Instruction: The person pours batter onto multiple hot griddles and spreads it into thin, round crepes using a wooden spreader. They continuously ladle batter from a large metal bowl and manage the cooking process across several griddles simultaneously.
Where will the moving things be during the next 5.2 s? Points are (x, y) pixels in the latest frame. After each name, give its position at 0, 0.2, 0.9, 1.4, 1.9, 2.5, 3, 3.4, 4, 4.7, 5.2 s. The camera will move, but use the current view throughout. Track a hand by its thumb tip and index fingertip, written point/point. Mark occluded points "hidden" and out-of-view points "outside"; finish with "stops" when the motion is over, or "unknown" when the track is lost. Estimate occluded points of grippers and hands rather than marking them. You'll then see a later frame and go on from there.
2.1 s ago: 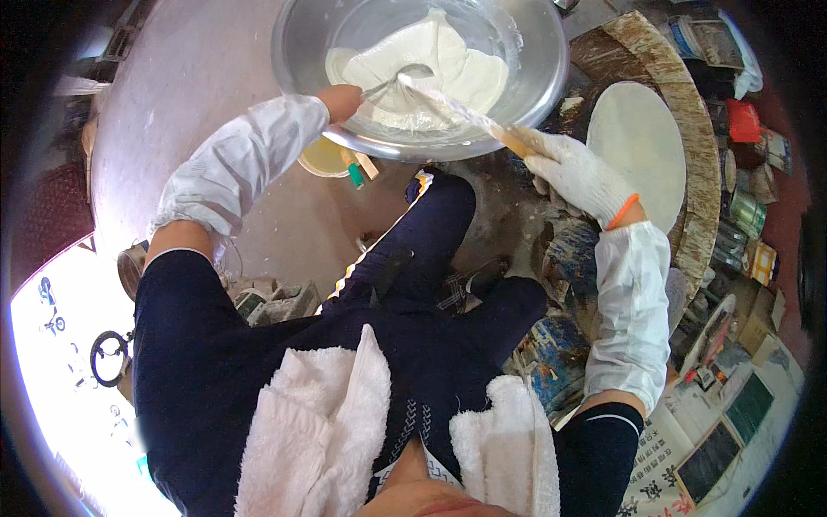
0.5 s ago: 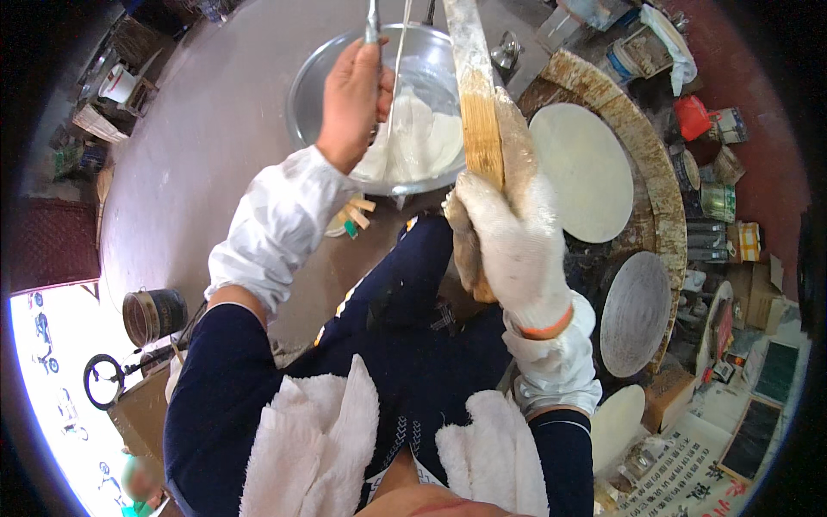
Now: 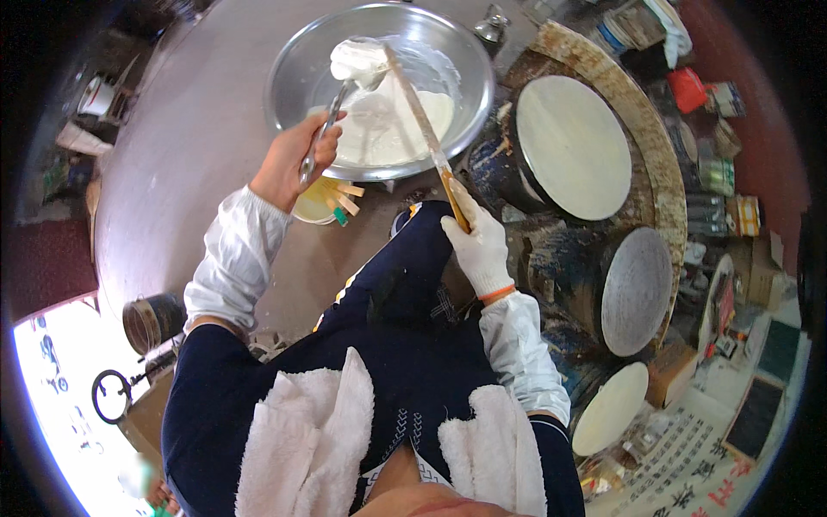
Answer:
metal ladle: (336, 106) (382, 123) (664, 324) (676, 287) (642, 254) (509, 245) (503, 240) stops
long flat wooden spreader: (426, 132) (541, 163) (623, 381) (622, 340) (642, 307) (641, 320) (644, 311) (653, 315) (658, 302) (656, 277) (638, 315)
left hand: (327, 114)/(346, 115) (363, 136)/(385, 139) (653, 335)/(648, 326) (651, 287)/(667, 275) (625, 273)/(612, 268) (474, 269)/(465, 270) stops
right hand: (451, 216)/(460, 182) (520, 261)/(529, 238) (596, 397)/(605, 388) (606, 344)/(610, 341) (626, 315)/(629, 308) (619, 324)/(621, 322) (626, 320)/(625, 318) (634, 325)/(637, 325) (642, 320)/(647, 317) (649, 298)/(653, 293) (622, 338)/(625, 330)

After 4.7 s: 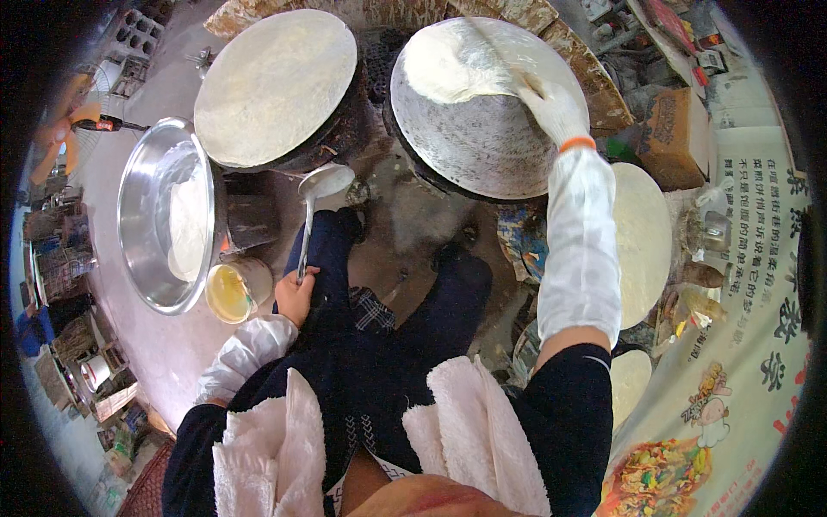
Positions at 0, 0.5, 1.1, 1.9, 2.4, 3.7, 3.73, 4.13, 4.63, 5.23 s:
metal ladle: (308, 222) (309, 224) (301, 221) (296, 217) (305, 212) (326, 207) (328, 208) (325, 210) (359, 257) (390, 114)
long flat wooden spreader: (504, 62) (523, 126) (398, 140) (440, 162) (454, 186) (536, 165) (539, 169) (581, 139) (564, 183) (506, 167)
left hand: (308, 275)/(313, 273) (310, 275)/(315, 273) (303, 274)/(309, 270) (298, 271)/(306, 269) (308, 268)/(315, 267) (323, 262)/(326, 262) (323, 263)/(326, 263) (321, 264)/(324, 263) (336, 282)/(359, 277) (390, 128)/(400, 132)
right hand: (521, 92)/(528, 79) (528, 175)/(531, 158) (382, 182)/(385, 172) (422, 197)/(421, 193) (440, 239)/(447, 223) (519, 228)/(539, 208) (512, 235)/(534, 214) (549, 173)/(544, 169) (538, 222)/(549, 208) (509, 207)/(517, 182)

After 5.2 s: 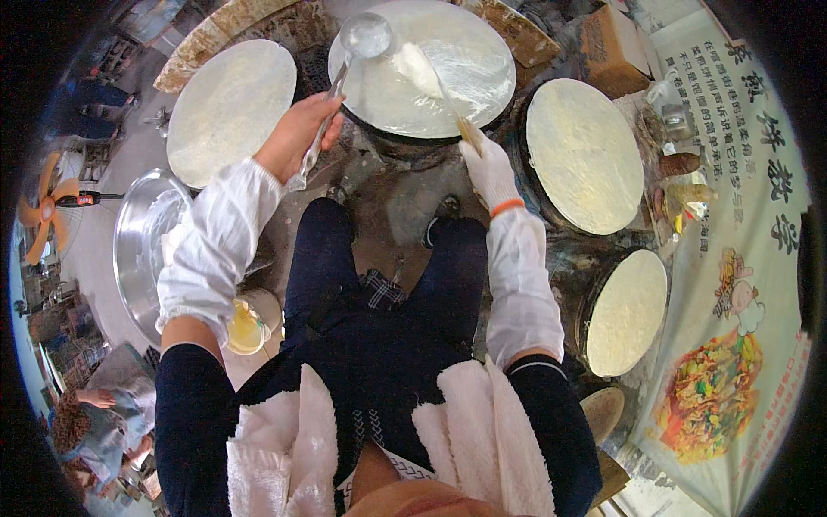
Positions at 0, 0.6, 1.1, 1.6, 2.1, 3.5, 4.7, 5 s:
metal ladle: (336, 88) (333, 94) (303, 133) (445, 269) (560, 417) (618, 423) (512, 308) (513, 311)
long flat wooden spreader: (452, 110) (450, 103) (496, 115) (552, 279) (541, 455) (569, 454) (576, 450) (593, 430)
left hand: (338, 97)/(349, 101) (321, 95)/(353, 93) (297, 139)/(322, 139) (416, 271)/(446, 280) (559, 414)/(552, 416) (602, 423)/(596, 419) (476, 311)/(471, 308) (481, 313)/(475, 310)
right hand: (466, 143)/(467, 121) (455, 145)/(463, 121) (481, 143)/(496, 129) (507, 332)/(524, 315) (498, 452)/(513, 452) (563, 447)/(567, 447) (558, 449)/(561, 448) (569, 435)/(574, 435)

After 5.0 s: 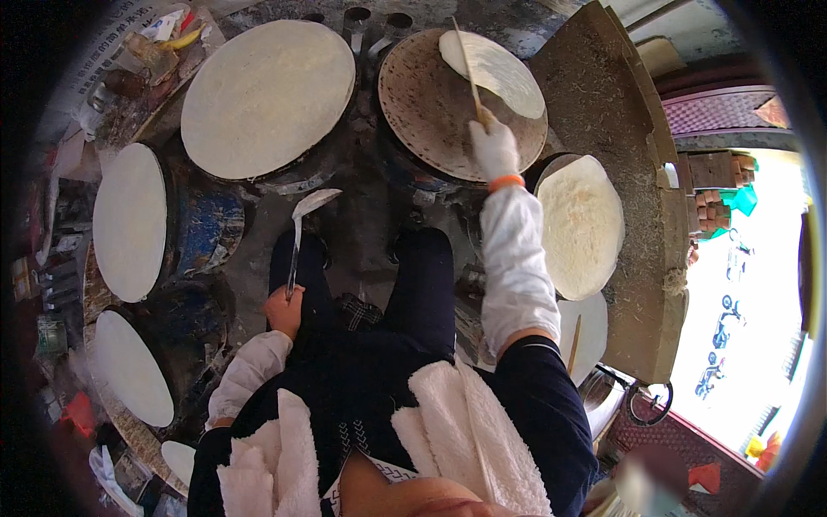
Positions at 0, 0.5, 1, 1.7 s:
long flat wooden spreader: (472, 80) (464, 76) (473, 81) (443, 117)
right hand: (476, 122)/(484, 109) (477, 121)/(482, 105) (494, 115)/(496, 102) (493, 169)/(490, 144)

